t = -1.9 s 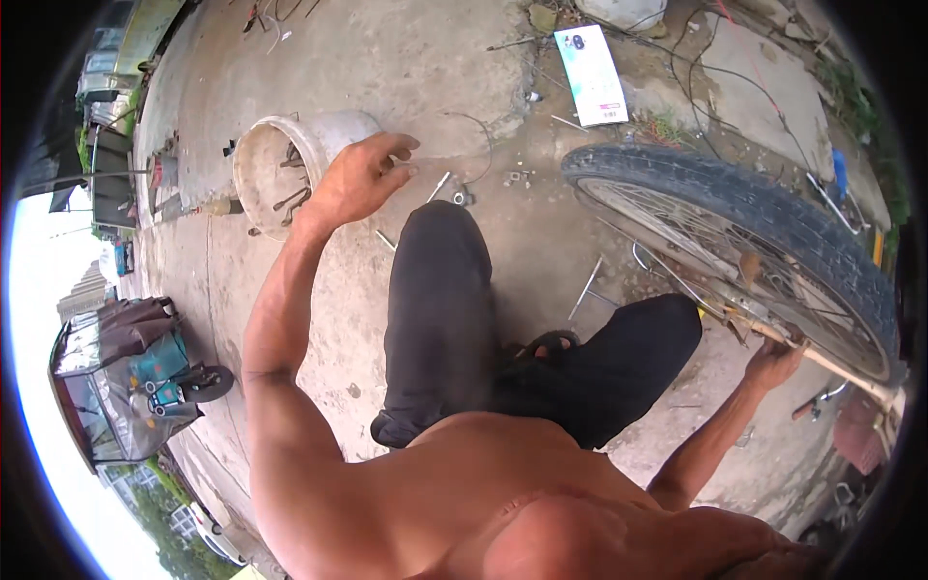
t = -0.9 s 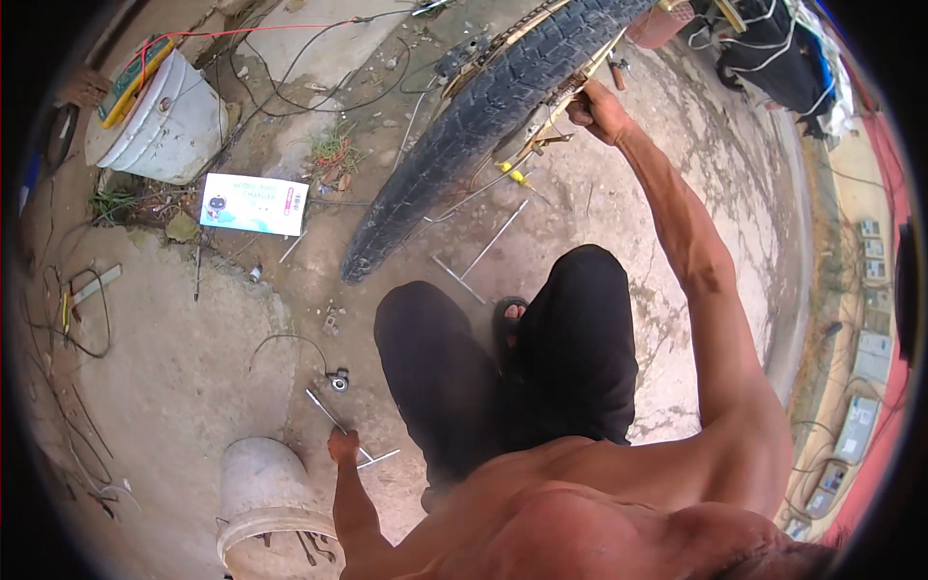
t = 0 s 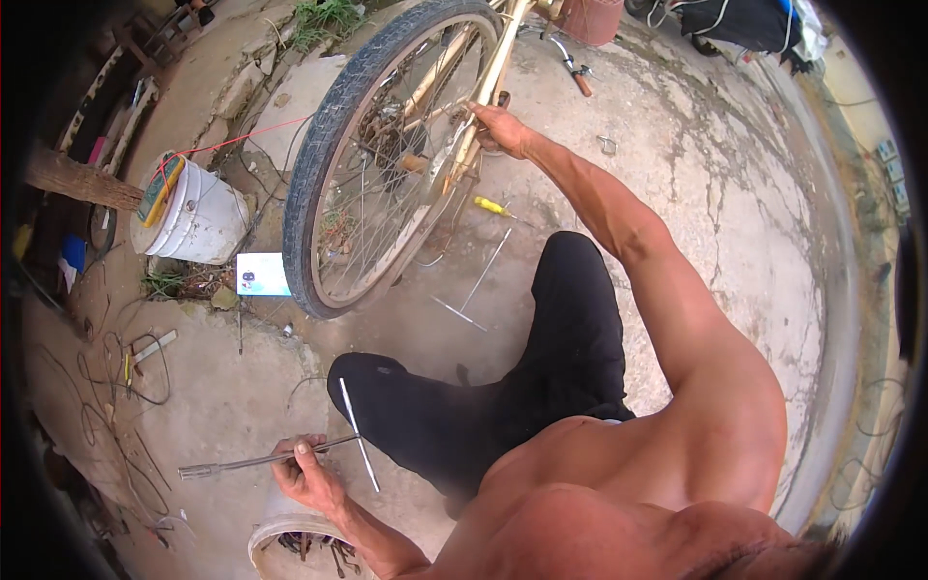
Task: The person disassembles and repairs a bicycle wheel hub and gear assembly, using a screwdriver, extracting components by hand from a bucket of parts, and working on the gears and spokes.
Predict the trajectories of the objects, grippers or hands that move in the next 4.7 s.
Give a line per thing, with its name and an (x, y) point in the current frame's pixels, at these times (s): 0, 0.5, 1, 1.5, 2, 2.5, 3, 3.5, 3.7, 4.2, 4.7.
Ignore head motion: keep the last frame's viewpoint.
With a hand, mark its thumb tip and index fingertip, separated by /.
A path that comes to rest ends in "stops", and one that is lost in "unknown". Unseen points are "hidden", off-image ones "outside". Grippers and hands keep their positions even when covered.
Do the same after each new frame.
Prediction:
cream-colored bicycle: (435, 123) (451, 102) stops
silver T-handle socket wrench: (283, 457) (458, 277) (543, 205) (540, 208) (538, 199) (540, 194) (521, 218) (524, 185) (515, 180) (528, 153) (520, 222)
left hand: (303, 441)/(305, 441) (453, 262)/(461, 266) (483, 179)/(468, 170) (446, 155)/(439, 139) (446, 155)/(442, 142) (438, 157)/(436, 142) (439, 159)/(436, 144) (441, 156)/(437, 140) (442, 157)/(439, 144) (453, 155)/(444, 140) (459, 155)/(449, 139)
right hand: (469, 105)/(461, 123) (546, 186)/(509, 194) (587, 253)/(560, 254) (580, 248)/(557, 252) (577, 234)/(557, 238) (580, 223)/(552, 222) (559, 264)/(552, 260) (598, 224)/(594, 217) (601, 222)/(599, 215) (581, 165)/(589, 176) (559, 285)/(560, 275)

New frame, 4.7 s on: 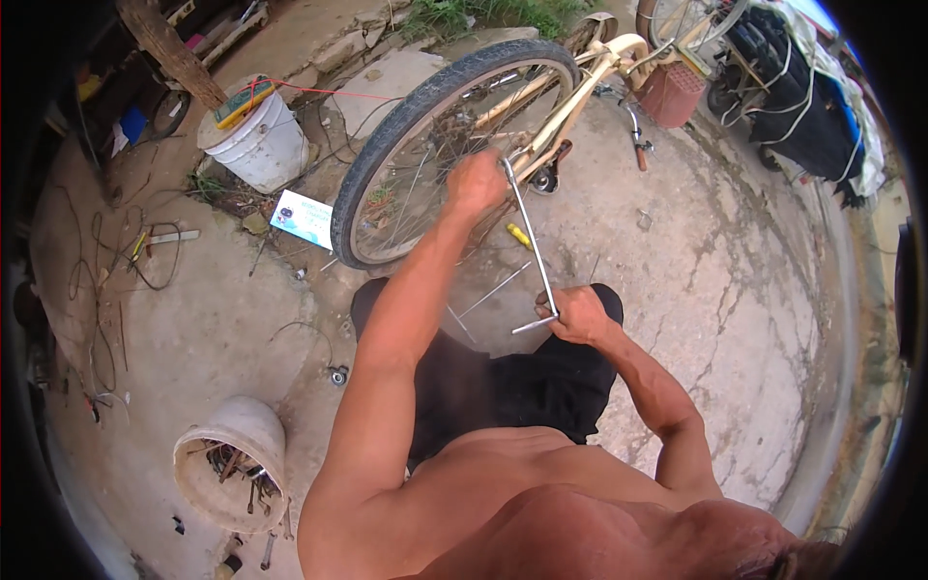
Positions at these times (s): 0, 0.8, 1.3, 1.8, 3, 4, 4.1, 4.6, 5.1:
silver T-handle socket wrench: (532, 242) (470, 348) (456, 329) stops
left hand: (501, 169)/(497, 154) (494, 173)/(493, 154) (481, 174)/(481, 153) (487, 177)/(485, 154) (494, 184)/(490, 159) (495, 183)/(490, 159) (493, 183)/(489, 159) (497, 183)/(493, 156) (487, 184)/(484, 158)
right hand: (549, 312)/(553, 303) (485, 352)/(484, 336) (501, 164)/(511, 165) (507, 168)/(517, 167) (501, 165)/(512, 161) stops

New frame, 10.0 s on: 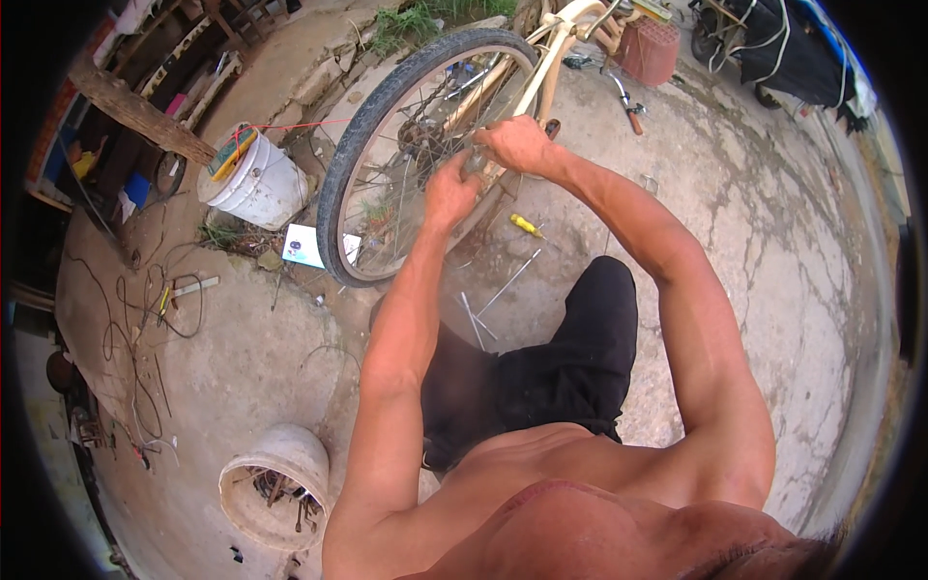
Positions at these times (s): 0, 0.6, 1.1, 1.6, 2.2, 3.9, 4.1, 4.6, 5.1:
cream-colored bicycle: (478, 106) (478, 106) (478, 106) (478, 106) (478, 106) (478, 106) (478, 106) (478, 106) (445, 153)
left hand: (475, 180)/(464, 155) (475, 181)/(465, 155) (469, 164)/(463, 161) (465, 160)/(459, 160) (465, 154)/(465, 157) (470, 329)/(468, 331) (479, 326)/(476, 323) (467, 319)/(466, 315) (435, 311)/(435, 309)
right hand: (485, 152)/(486, 142) (480, 153)/(484, 142) (485, 143)/(484, 136) (485, 140)/(482, 132) (481, 143)/(474, 131) (465, 256)/(461, 254) (458, 242)/(455, 239) (513, 146)/(519, 146) (545, 75)/(548, 85)

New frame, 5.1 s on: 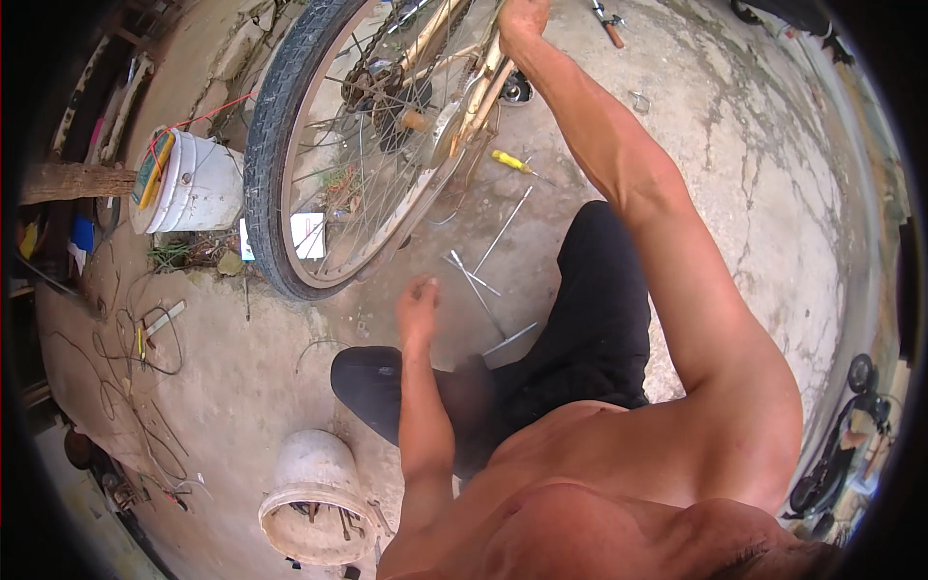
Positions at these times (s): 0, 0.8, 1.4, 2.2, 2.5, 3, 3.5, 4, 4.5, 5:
cream-colored bicycle: (409, 94) (410, 80) (425, 62) (421, 60) (413, 69) (414, 67) (400, 70) (416, 66) (407, 83) (418, 86)
left hand: (431, 282)/(431, 279) (420, 215)/(407, 195) (473, 85)/(448, 64) (464, 78)/(440, 69) (464, 76)/(439, 65) (464, 58)/(440, 60) (451, 38)/(429, 48) (534, 57)/(503, 63) (348, 71)/(288, 29) (306, 161)/(284, 150)
right hand: outside outside/(517, 5) outside/(512, 5) stops

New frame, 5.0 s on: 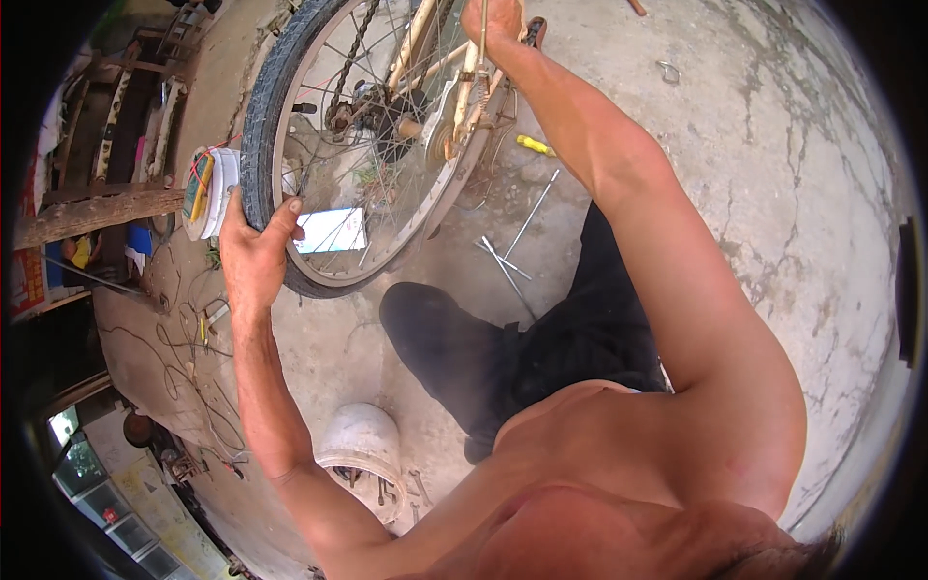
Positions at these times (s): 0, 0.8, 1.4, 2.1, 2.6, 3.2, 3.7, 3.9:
cream-colored bicycle: (406, 99) (403, 89) (411, 84) (441, 99) (417, 92) (481, 78) (475, 66) (481, 67)
left hand: (299, 196)/(284, 186) (462, 81)/(448, 77) (476, 181)/(460, 147) (356, 403)/(366, 385) (328, 240)/(336, 216) (376, 241)/(386, 239) (352, 124)/(365, 128) (370, 98)/(384, 108)
right hand: outside outside outside outside outside outside/(523, 13) (526, 28)/(527, 36) (528, 33)/(528, 37)

